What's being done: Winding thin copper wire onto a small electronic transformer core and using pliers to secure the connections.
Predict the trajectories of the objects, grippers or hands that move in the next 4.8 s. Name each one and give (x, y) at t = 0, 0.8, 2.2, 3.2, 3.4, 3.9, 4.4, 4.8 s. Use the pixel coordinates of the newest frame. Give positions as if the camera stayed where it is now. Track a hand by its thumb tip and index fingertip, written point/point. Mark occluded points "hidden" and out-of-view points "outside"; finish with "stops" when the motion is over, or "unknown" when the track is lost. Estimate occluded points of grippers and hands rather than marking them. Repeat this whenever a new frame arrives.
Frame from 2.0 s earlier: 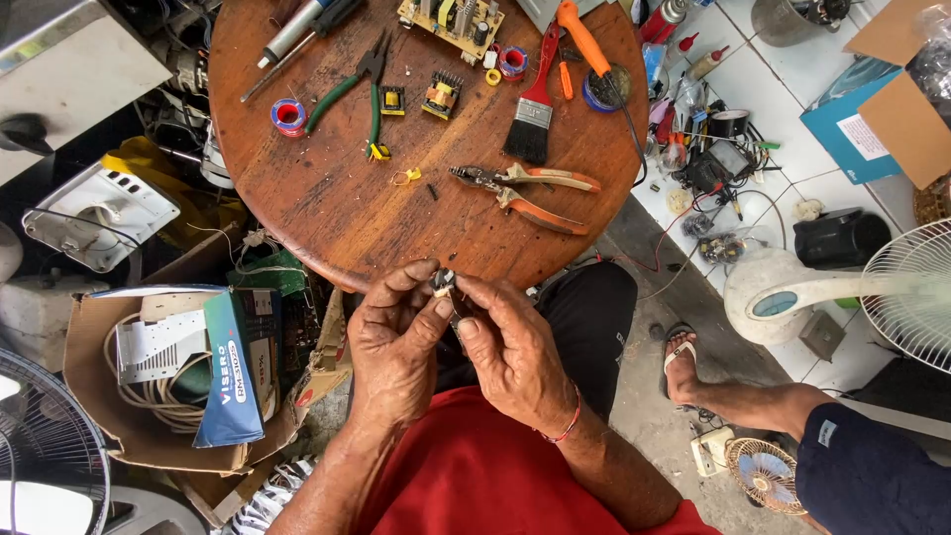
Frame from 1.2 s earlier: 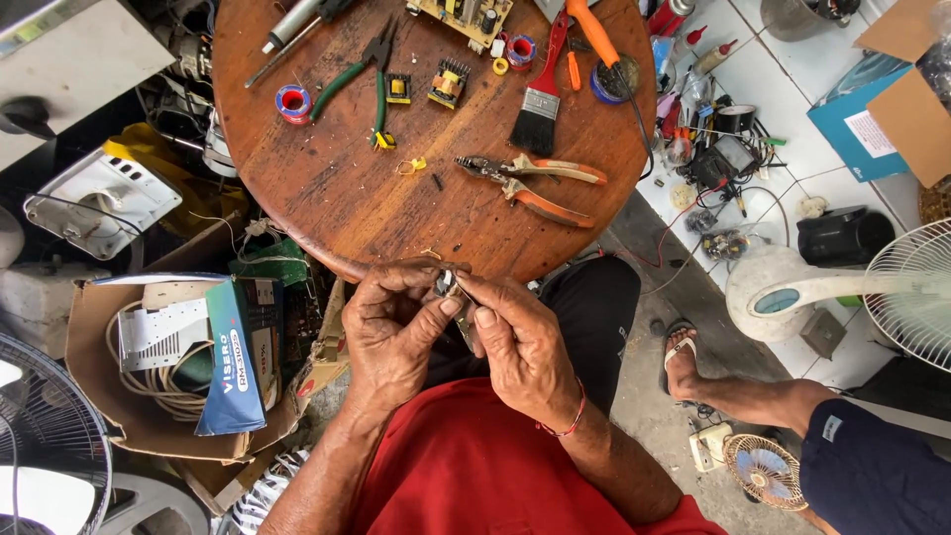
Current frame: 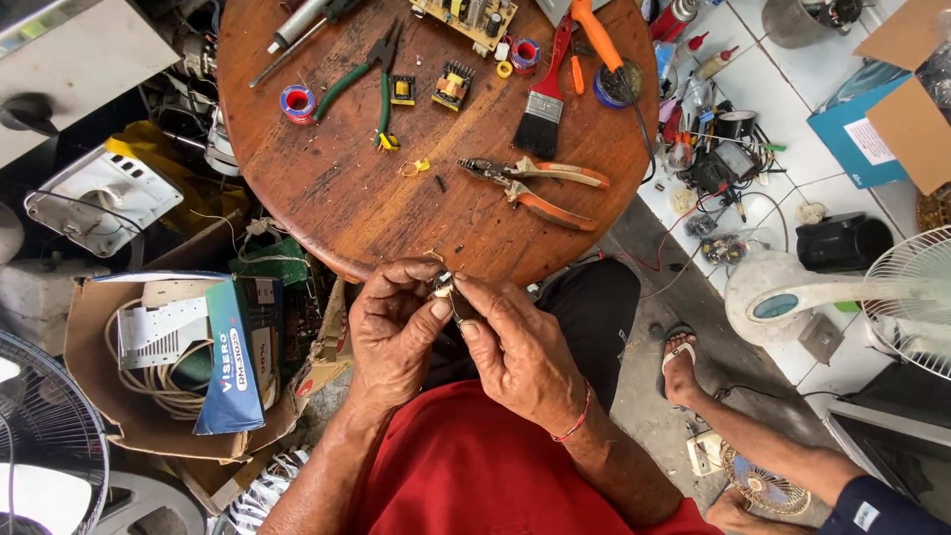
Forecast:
curled strip of pale tape: hidden hidden (522, 237) (483, 274) stops
left hand: (447, 300)/(430, 270) (449, 302)/(431, 278) (453, 280)/(458, 254) (453, 294)/(441, 258) (455, 295)/(441, 259) (460, 305)/(440, 271) (456, 303)/(436, 269) (453, 295)/(442, 264)
right hand: (465, 321)/(450, 279) (478, 308)/(456, 273) (561, 262)/(541, 219) (468, 318)/(454, 287) stops

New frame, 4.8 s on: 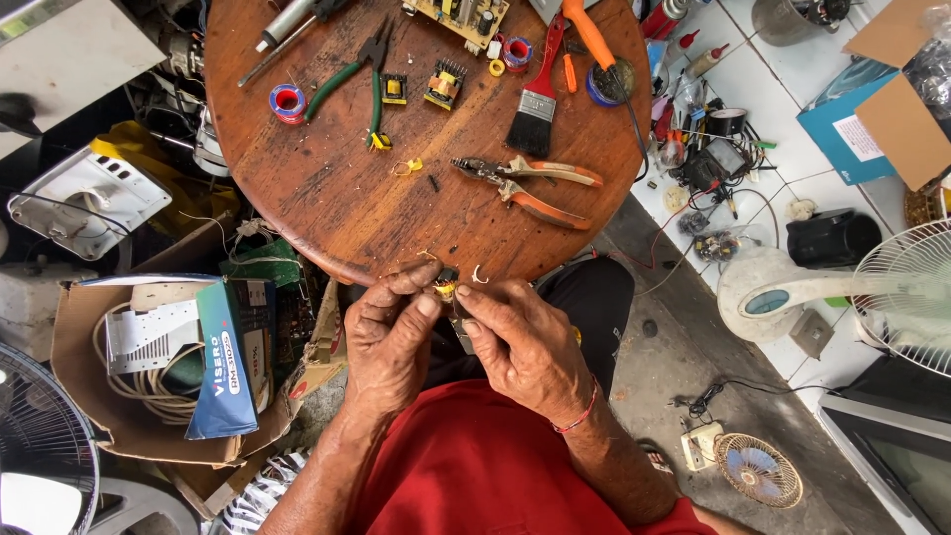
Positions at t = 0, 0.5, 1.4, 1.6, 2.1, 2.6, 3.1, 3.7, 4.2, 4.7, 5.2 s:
yellow utility knife: (461, 320) (461, 322) (459, 321) (460, 320) (464, 318) (469, 314) (475, 318) (487, 307) (486, 307) (521, 301) (519, 296)
left hand: (448, 295)/(436, 264) (449, 292)/(435, 267) (442, 292)/(429, 269) (443, 289)/(429, 271) (445, 291)/(431, 269) (453, 294)/(430, 281) (460, 302)/(436, 284) (451, 294)/(426, 266) (458, 301)/(435, 275) (460, 301)/(449, 279) (442, 288)/(443, 267)
right hand: (466, 319)/(449, 288) (468, 319)/(450, 289) (467, 317)/(451, 279) (469, 314)/(453, 277) (475, 316)/(459, 279) (479, 317)/(459, 282) (486, 320)/(466, 284) (501, 316)/(489, 268) (478, 292)/(458, 277) (468, 306)/(456, 280) (496, 283)/(497, 250)

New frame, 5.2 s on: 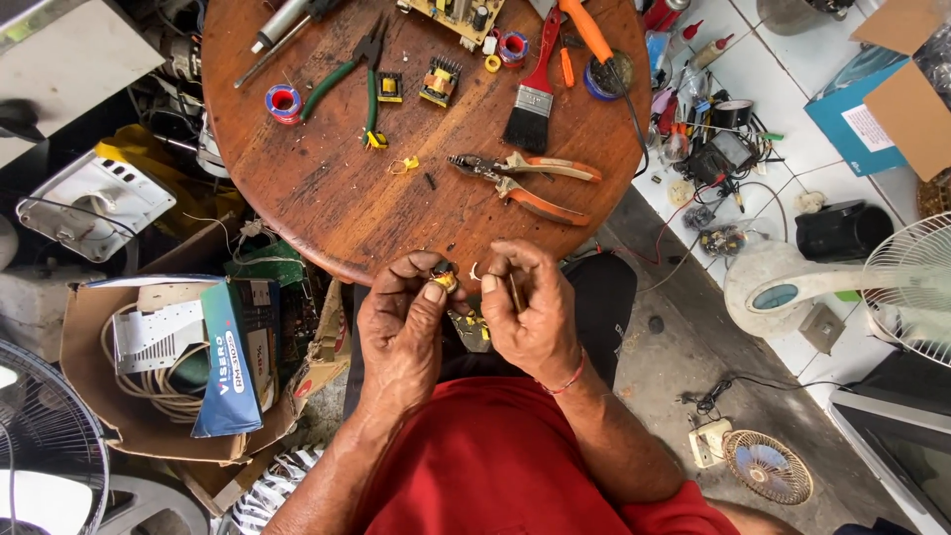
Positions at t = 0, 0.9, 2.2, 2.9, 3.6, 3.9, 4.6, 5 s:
small yellow and black transformer core: (444, 276) (449, 291) (432, 275) (420, 249) (397, 249) (417, 258) (431, 269) (449, 281)
yellow utility knife: (514, 293) (495, 297) (476, 292) (497, 266) (447, 212) stops
left hand: (437, 285)/(438, 264) (453, 299)/(454, 278) (434, 290)/(421, 270) (416, 264)/(407, 243) (398, 263)/(386, 236) (428, 273)/(411, 243) (438, 286)/(419, 262) (454, 293)/(446, 275)
right hand: (492, 280)/(492, 246) (469, 293)/(464, 262) (449, 277)/(443, 267) (483, 259)/(479, 245) (413, 209)/(402, 186) (434, 258)/(423, 243) (462, 275)/(454, 263) (466, 282)/(450, 259)

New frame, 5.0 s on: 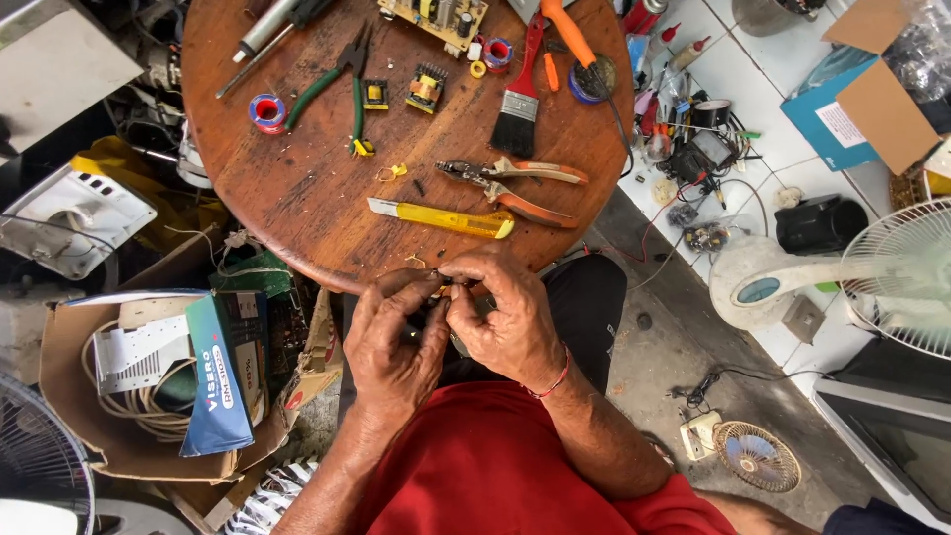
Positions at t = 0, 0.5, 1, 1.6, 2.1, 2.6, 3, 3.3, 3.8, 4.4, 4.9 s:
small yellow and black transformer core: (441, 288) (441, 283) (449, 287) (456, 283) (415, 259) (416, 264) (423, 273) (430, 275) (441, 276) (446, 294) (447, 294)
left hand: (447, 300)/(438, 282) (440, 296)/(433, 276) (453, 301)/(439, 278) (455, 290)/(452, 272) (414, 269)/(410, 248) (418, 279)/(402, 256) (433, 283)/(415, 267) (439, 282)/(426, 264) (447, 289)/(430, 265) (453, 299)/(441, 280) (458, 305)/(445, 289)
right hand: (458, 289)/(442, 266) (471, 294)/(467, 267) (468, 291)/(469, 267) (475, 288)/(478, 264) (477, 276)/(478, 247) (452, 272)/(440, 255) (439, 274)/(433, 265) (448, 274)/(436, 271) (462, 281)/(458, 273) (446, 299)/(449, 284) (459, 309)/(457, 274)

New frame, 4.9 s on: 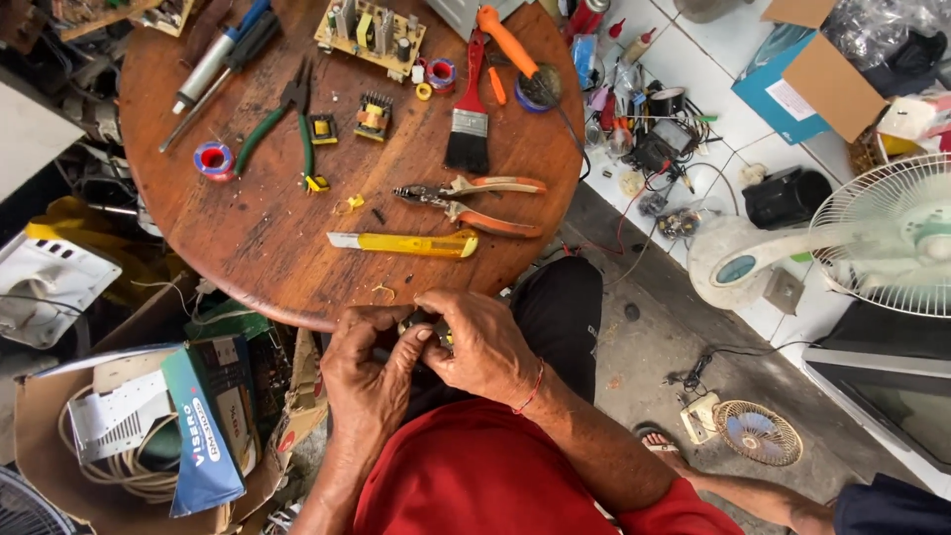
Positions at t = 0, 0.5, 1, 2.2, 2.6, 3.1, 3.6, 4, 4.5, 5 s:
small yellow and black transformer core: (415, 321) (422, 328) (409, 326) (415, 334) (416, 331) (418, 318) (346, 322) (330, 340) (320, 310) (323, 311)
left hand: (425, 331)/(411, 317) (425, 349)/(420, 310) (394, 322)/(416, 305) (417, 348)/(409, 321) (418, 343)/(414, 329) (410, 329)/(426, 314) (337, 331)/(334, 317) (335, 352)/(317, 336) (313, 325)/(310, 298) (325, 326)/(317, 292)
right hand: (430, 333)/(422, 300) (427, 349)/(424, 309) (438, 334)/(438, 290) (427, 348)/(427, 297) (427, 347)/(422, 308) (439, 332)/(427, 292) (553, 212)/(560, 167) (788, 134)/(810, 128) (494, 226)/(487, 182) (488, 225)/(493, 165)

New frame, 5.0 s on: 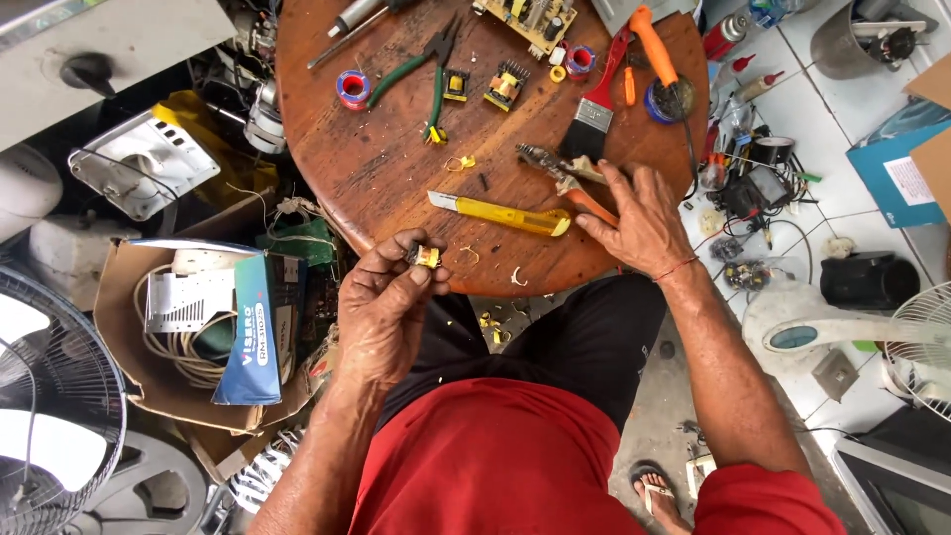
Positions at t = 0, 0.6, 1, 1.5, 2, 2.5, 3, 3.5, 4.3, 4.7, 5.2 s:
small yellow and black transformer core: (425, 256) (431, 259) (428, 269) (433, 259) (438, 240) (457, 249) (460, 260) (462, 265) (463, 277) (451, 269) (455, 276)
orange-handled pliers: (576, 181) (572, 279) (535, 290) (534, 277) (574, 217) (557, 269) (552, 271) (550, 276) (537, 309) (546, 302) (534, 306)
left hand: (425, 270)/(422, 236) (436, 271)/(426, 240) (432, 284)/(417, 251) (433, 272)/(422, 240) (440, 249)/(432, 225) (460, 262)/(450, 232) (462, 273)/(452, 243) (466, 281)/(454, 258) (460, 288)/(480, 261) (460, 278)/(452, 248) (470, 290)/(440, 273)
right hand: (580, 221)/(602, 164) (563, 309)/(572, 239) (572, 303)/(560, 244) (574, 287)/(563, 229) (581, 237)/(603, 185) (572, 289)/(576, 237) (562, 294)/(572, 239) (568, 295)/(568, 247) (553, 339)/(524, 273) (571, 336)/(551, 270) (555, 335)/(548, 275)

